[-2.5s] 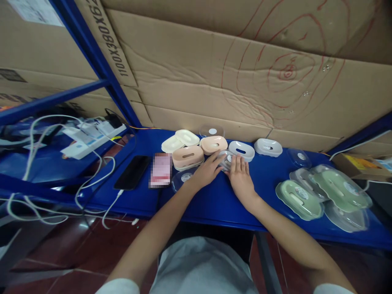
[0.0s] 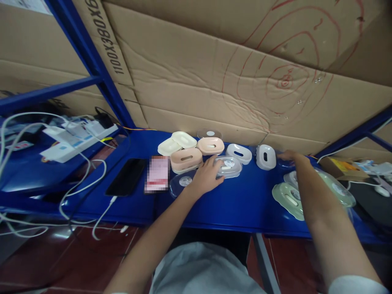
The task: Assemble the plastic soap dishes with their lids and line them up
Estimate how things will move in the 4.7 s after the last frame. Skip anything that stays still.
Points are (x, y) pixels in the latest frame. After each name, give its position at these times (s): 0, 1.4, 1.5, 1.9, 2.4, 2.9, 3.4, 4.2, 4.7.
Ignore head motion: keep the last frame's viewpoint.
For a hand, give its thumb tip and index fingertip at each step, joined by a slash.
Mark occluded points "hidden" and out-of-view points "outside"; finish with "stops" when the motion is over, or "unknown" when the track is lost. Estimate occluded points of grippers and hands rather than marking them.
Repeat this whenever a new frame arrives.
grey slotted soap tray: (239, 154) (244, 150) (245, 164) (203, 227) (216, 206) (232, 208) (214, 212) (203, 208) (200, 207)
clear lid with sticker: (183, 183) (183, 183) (183, 183) (183, 183) (183, 183) (183, 183) (183, 183) (183, 183) (213, 180)
cream soap dish base: (167, 147) (167, 147) (167, 147) (171, 145) (187, 175) (213, 222) hidden hidden hidden
left hand: (222, 176)/(223, 165) (196, 195)/(202, 183) (179, 175)/(184, 164) (179, 148)/(174, 143) unknown

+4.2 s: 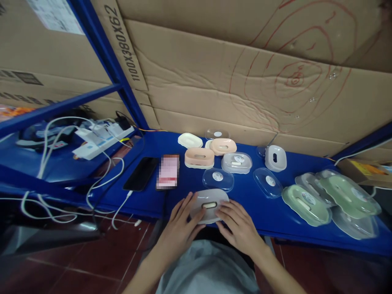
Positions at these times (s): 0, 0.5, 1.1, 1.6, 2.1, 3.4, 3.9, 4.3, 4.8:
grey slotted soap tray: (209, 206) (207, 205) (221, 205) (221, 206) (221, 205) hidden (162, 144) (166, 143) (161, 145)
grey slotted soap tray: (276, 158) (276, 158) (276, 158) (276, 158) (276, 158) (278, 156) (287, 159) (285, 164) (285, 164)
clear lid with sticker: (218, 180) (220, 179) (221, 199) (221, 200) (221, 200) hidden (162, 141) (166, 140) (161, 142)
clear lid with sticker: (268, 182) (268, 182) (268, 182) (268, 182) (268, 182) (268, 182) (268, 182) (268, 182) (260, 188)
left hand: (200, 221)/(207, 209) (196, 221)/(206, 211) (212, 218)/(209, 187) (212, 220)/(212, 192) (212, 218)/(211, 192) unknown
right hand: (220, 222)/(214, 214) (235, 204)/(229, 189) (240, 216)/(234, 205) (235, 220)/(224, 209) (234, 218)/(223, 207) (269, 162)/(273, 155) (265, 164)/(265, 150) (259, 164)/(255, 154) (251, 168)/(252, 169)

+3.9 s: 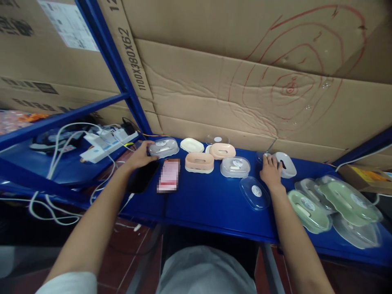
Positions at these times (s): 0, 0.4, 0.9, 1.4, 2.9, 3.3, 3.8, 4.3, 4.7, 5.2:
clear lid with sticker: (255, 193) (255, 193) (254, 194) (256, 193) (246, 194) stops
clear lid with sticker: (262, 158) (256, 162) (257, 162) (257, 162) (254, 166) (250, 166) (241, 166) stops
cream soap dish base: (192, 145) (192, 145) (196, 147) (199, 140) (214, 202) (214, 200) (211, 197) stops
peach slotted soap tray: (222, 150) (222, 150) (222, 150) (222, 150) (222, 150) (222, 150) (222, 150) (227, 152) (231, 153) (242, 153)
left hand: (158, 157)/(154, 145) (161, 154)/(162, 143) (189, 151)/(193, 150) (195, 147)/(196, 145) (207, 215)/(209, 213) (205, 212)/(207, 207) stops
right hand: (265, 170)/(264, 156) (258, 169)/(255, 159) (250, 173)/(251, 175) (251, 176)/(253, 175) (257, 172)/(255, 161) (253, 171)/(252, 163) (246, 160)/(238, 157) unknown

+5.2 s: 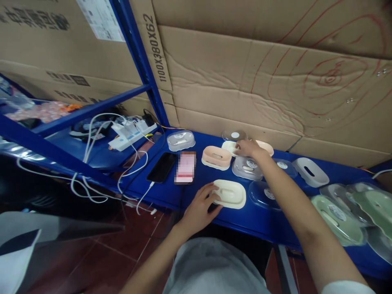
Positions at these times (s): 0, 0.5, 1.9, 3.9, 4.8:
cream soap dish base: (228, 194) (228, 194) (237, 211) (238, 213) hidden
cream soap dish base: (230, 148) (237, 142) (232, 193) (220, 179) (220, 179)
peach slotted soap tray: (265, 149) (265, 149) (265, 149) (260, 148) (236, 206)
left hand: (219, 205)/(221, 202) (220, 205)/(221, 202) (222, 208)/(226, 207) (223, 225)/(225, 220) (222, 221)/(229, 206)
right hand: (235, 152)/(237, 147) (244, 143)/(243, 142) (250, 215)/(249, 197) (266, 146)/(267, 151) (240, 226)/(234, 215)

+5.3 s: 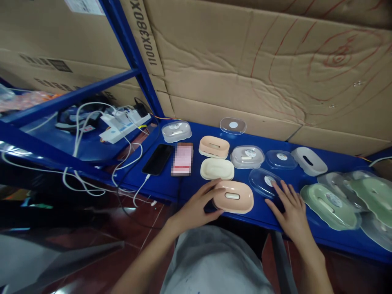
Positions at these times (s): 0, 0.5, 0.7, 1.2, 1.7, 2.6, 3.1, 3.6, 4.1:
clear lid with sticker: (266, 183) (234, 194) (233, 195) (235, 194) (234, 197) (260, 137) stops
cream soap dish base: (217, 169) (217, 169) (217, 169) (217, 169) (217, 169) (224, 184) (225, 181) (223, 182) (225, 186)
peach slotted soap tray: (233, 197) (234, 198) (233, 199) (234, 199) (234, 201) (260, 141) stops
left hand: (219, 211)/(226, 191) (223, 212)/(222, 182) (223, 212)/(224, 186) (223, 212)/(226, 189) (223, 215)/(226, 189) (217, 197)/(222, 190) (213, 191)/(217, 187) (216, 195)/(217, 194) (216, 199)/(219, 197)
right hand: (270, 200)/(274, 183) (248, 213)/(243, 198) (247, 213)/(241, 198) (243, 212)/(241, 193) (243, 215)/(243, 194) (268, 144)/(268, 135) (249, 167)/(250, 154) (278, 165)/(275, 152) (247, 157)/(241, 148)

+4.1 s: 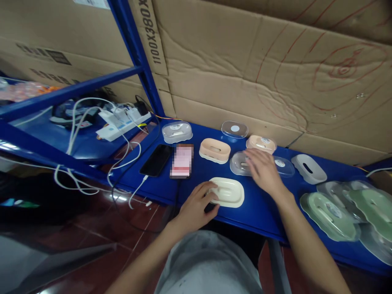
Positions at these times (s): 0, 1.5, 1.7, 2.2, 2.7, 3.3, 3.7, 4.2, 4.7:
clear lid with sticker: (282, 167) (279, 166) (276, 178) (232, 196) (229, 197) (230, 199) (232, 202) (234, 199) (235, 202)
peach slotted soap tray: (215, 149) (228, 194) (229, 195) (229, 200) (227, 201) (229, 203) (230, 206) (233, 203) (233, 206)
left hand: (216, 203)/(218, 202) (216, 207)/(222, 199) (215, 208)/(222, 196) (221, 213)/(219, 182) (220, 215)/(221, 185) (222, 216)/(225, 187) (222, 216)/(226, 189) (221, 214)/(227, 188) (221, 217)/(227, 190)
right hand: (248, 161)/(242, 151) (277, 178)/(277, 162) (268, 185)/(274, 172) (233, 215)/(228, 195) (228, 217)/(222, 198) (229, 219)/(221, 202) (232, 221)/(227, 206) (234, 215)/(229, 200) (234, 220)/(229, 202)

